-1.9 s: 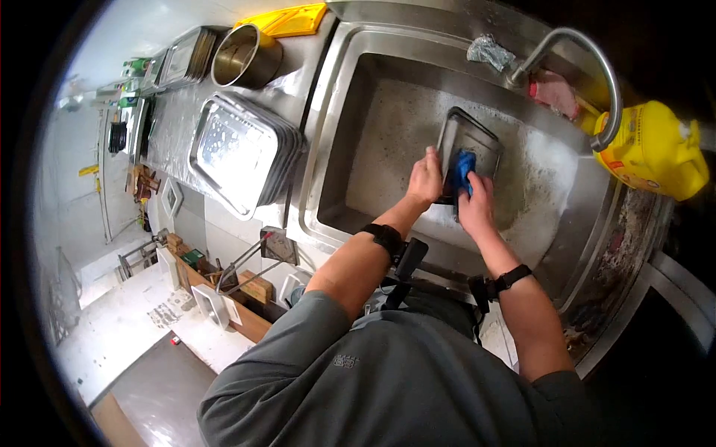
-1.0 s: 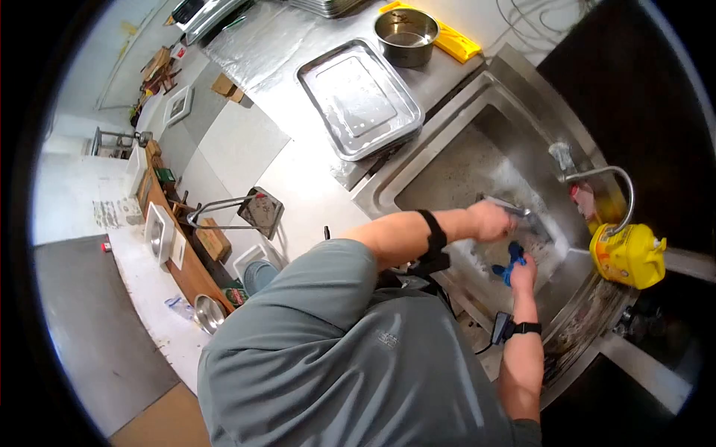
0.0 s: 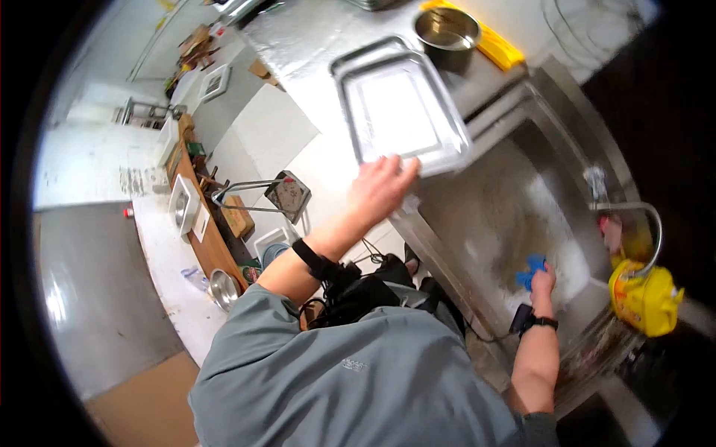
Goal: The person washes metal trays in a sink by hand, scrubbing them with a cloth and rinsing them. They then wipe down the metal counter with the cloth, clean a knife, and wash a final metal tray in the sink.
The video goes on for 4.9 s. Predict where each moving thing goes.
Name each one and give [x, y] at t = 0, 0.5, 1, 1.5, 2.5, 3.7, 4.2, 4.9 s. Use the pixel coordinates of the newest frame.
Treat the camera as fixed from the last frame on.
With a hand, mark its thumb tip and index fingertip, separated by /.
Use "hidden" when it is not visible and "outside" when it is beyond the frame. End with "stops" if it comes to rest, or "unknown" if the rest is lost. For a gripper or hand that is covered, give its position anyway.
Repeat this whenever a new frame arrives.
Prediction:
blue cloth: [530, 272] [538, 284] [540, 274] [546, 261] [537, 260] [551, 238] [530, 200] [516, 242]
shallow steel tray: [403, 117] [396, 92] stops
left hand: [397, 178]/[416, 159] [491, 181]/[495, 162] [527, 218]/[530, 211] [514, 214]/[514, 207] [523, 213]/[518, 207] [513, 209]/[504, 196] [526, 204]/[519, 202] [505, 197]/[502, 205]
right hand: [538, 264]/[540, 258] [542, 282]/[545, 279] [528, 278]/[543, 273] [547, 266]/[554, 259] [535, 268]/[541, 264] [554, 246]/[555, 244] [526, 209]/[526, 205] [512, 249]/[512, 248]

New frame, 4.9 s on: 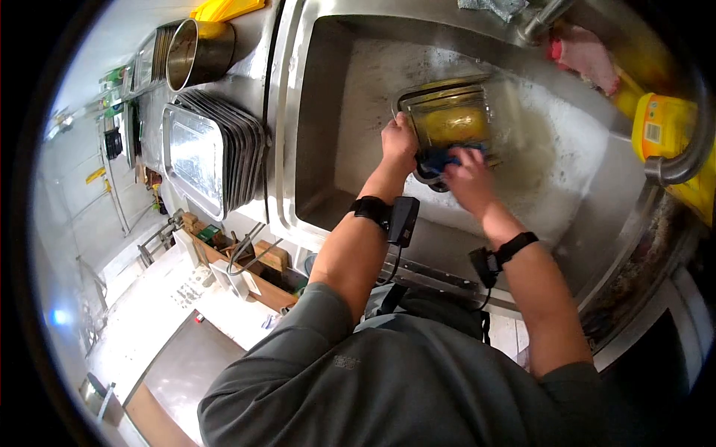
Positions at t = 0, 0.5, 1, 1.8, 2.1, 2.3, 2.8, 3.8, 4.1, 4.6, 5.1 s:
blue cloth: [450, 158] [522, 105] [420, 118] [558, 162] [528, 152] [469, 164] [414, 76] [519, 149] [537, 217] [521, 184] [525, 181]
shallow steel tray: [450, 132] [455, 135] [462, 129] [462, 139] [457, 139] [459, 130] [448, 127] [451, 176] [324, 238] [198, 173] [193, 158]
left hand: [399, 112]/[410, 119] [410, 111]/[418, 117] [406, 95]/[433, 105] [403, 157]/[423, 134] [398, 153]/[400, 127] [396, 127]/[400, 125] [401, 117]/[405, 132] [429, 207]/[416, 191] [325, 302]/[334, 295] [218, 235]/[210, 221] [372, 130]/[360, 114]
right hand: [449, 171]/[450, 168] [512, 101]/[517, 105] [425, 136]/[426, 130] [545, 166]/[551, 172] [528, 159]/[532, 161] [474, 180]/[475, 172] [425, 85]/[427, 77] [520, 130]/[525, 128] [539, 183]/[536, 181] [519, 168]/[523, 168] [531, 169]/[535, 167]

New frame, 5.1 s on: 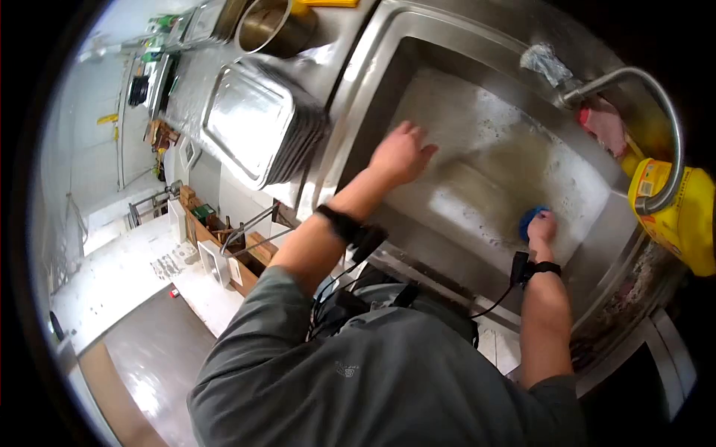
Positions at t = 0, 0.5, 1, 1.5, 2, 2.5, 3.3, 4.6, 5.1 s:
blue cloth: [531, 220] [531, 189] [550, 164] [510, 123] [479, 136] [474, 152] [539, 154] [532, 199] [481, 153]
shallow steel tray: hidden hidden [514, 155] [512, 156] [495, 162] [509, 159] [506, 163] [501, 172] [508, 169]
left hand: [430, 146]/[421, 130] [463, 148]/[455, 139] [481, 158]/[475, 135] [479, 158]/[482, 144] [464, 147]/[471, 148] [470, 123]/[485, 137] [478, 132]/[466, 138] [465, 152]/[469, 155] [464, 140]/[476, 155]
right hand: [538, 211]/[541, 210] [536, 197]/[543, 178] [546, 168]/[558, 162] [502, 133]/[509, 123] [492, 149]/[495, 141] [472, 170]/[475, 167] [535, 162]/[541, 163] [537, 200]/[545, 195] [478, 178]/[478, 161]

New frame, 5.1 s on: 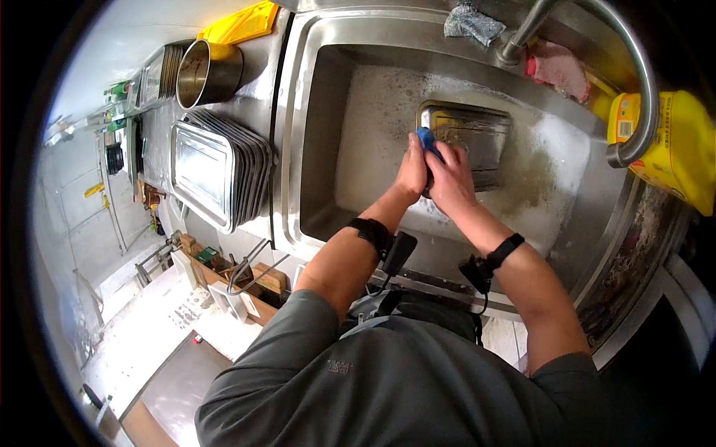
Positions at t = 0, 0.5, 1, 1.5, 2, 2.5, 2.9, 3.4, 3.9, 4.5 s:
blue cloth: [427, 141] [483, 113] [475, 111] [474, 155] [521, 177] [495, 236] [477, 232] [500, 204] [440, 208] [329, 177]
shallow steel tray: [464, 148] [448, 145] [459, 146] [467, 151] [482, 151] [374, 224] [282, 235] [210, 169] [205, 157] [205, 157]
left hand: [409, 131]/[431, 142] [404, 132]/[414, 143] [420, 128]/[434, 139] [428, 126]/[441, 143] [469, 182]/[461, 169] [368, 291]/[374, 279] [299, 322]/[295, 313] [227, 242]/[217, 233] [312, 256]/[313, 244] [353, 234]/[361, 219]
right hand: [431, 167]/[426, 150] [492, 105]/[492, 103] [469, 125]/[472, 110] [484, 174]/[487, 157] [513, 166]/[510, 160] [487, 221]/[486, 216] [461, 216]/[464, 208] [487, 193]/[489, 189] [427, 197]/[425, 203] [368, 180]/[376, 154]

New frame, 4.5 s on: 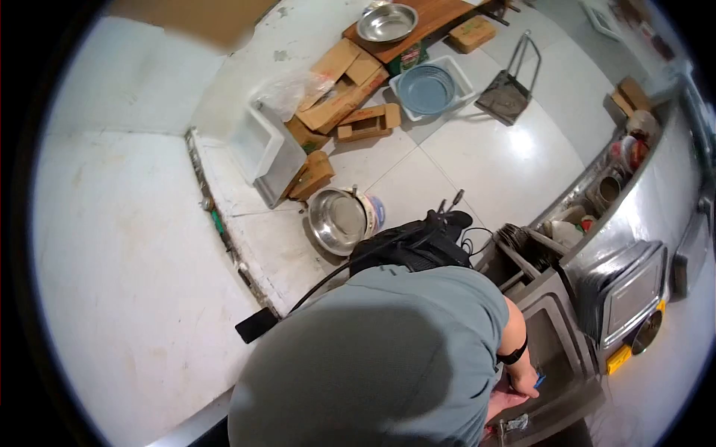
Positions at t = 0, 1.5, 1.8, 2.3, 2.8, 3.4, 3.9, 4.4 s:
blue cloth: [539, 381] hidden [463, 353] [495, 341] hidden hidden hidden hidden
left hand: [515, 395]/[515, 388] outside [511, 403]/[514, 393] [545, 358]/[544, 350] [624, 245]/[620, 244] [675, 121]/[671, 121] [667, 58]/[664, 61] [674, 61]/[671, 62]
right hand: [521, 382]/[524, 380] [479, 358]/[476, 353] [479, 354]/[477, 350] [507, 339]/[507, 337] [600, 358]/[596, 361] [705, 229]/[704, 237] [706, 148]/[706, 155] [695, 117]/[691, 119]

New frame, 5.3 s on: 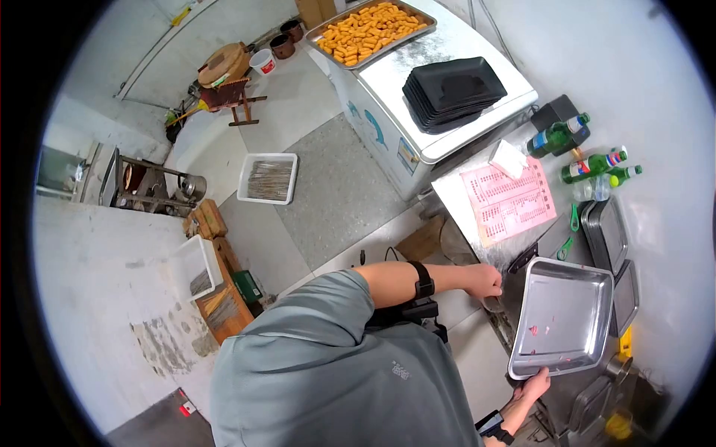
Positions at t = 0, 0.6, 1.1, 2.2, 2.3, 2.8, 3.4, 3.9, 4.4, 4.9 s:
large deep steel tray: [563, 318] [563, 315] [551, 263] [561, 353] [562, 374] outside outside outside [602, 432] [603, 419]
left hand: [496, 291]/[492, 286] [498, 291]/[492, 289] [488, 279]/[479, 279] [519, 371]/[509, 363] [520, 388]/[513, 379] outside outside outside [599, 438]/[603, 430] [600, 436]/[599, 436]
right hand: [545, 362]/[543, 356] [545, 363]/[540, 356] [517, 305]/[513, 298] [530, 374]/[526, 366] [533, 394]/[529, 386] outside outside outside outside/[576, 446] [571, 424]/[573, 416]

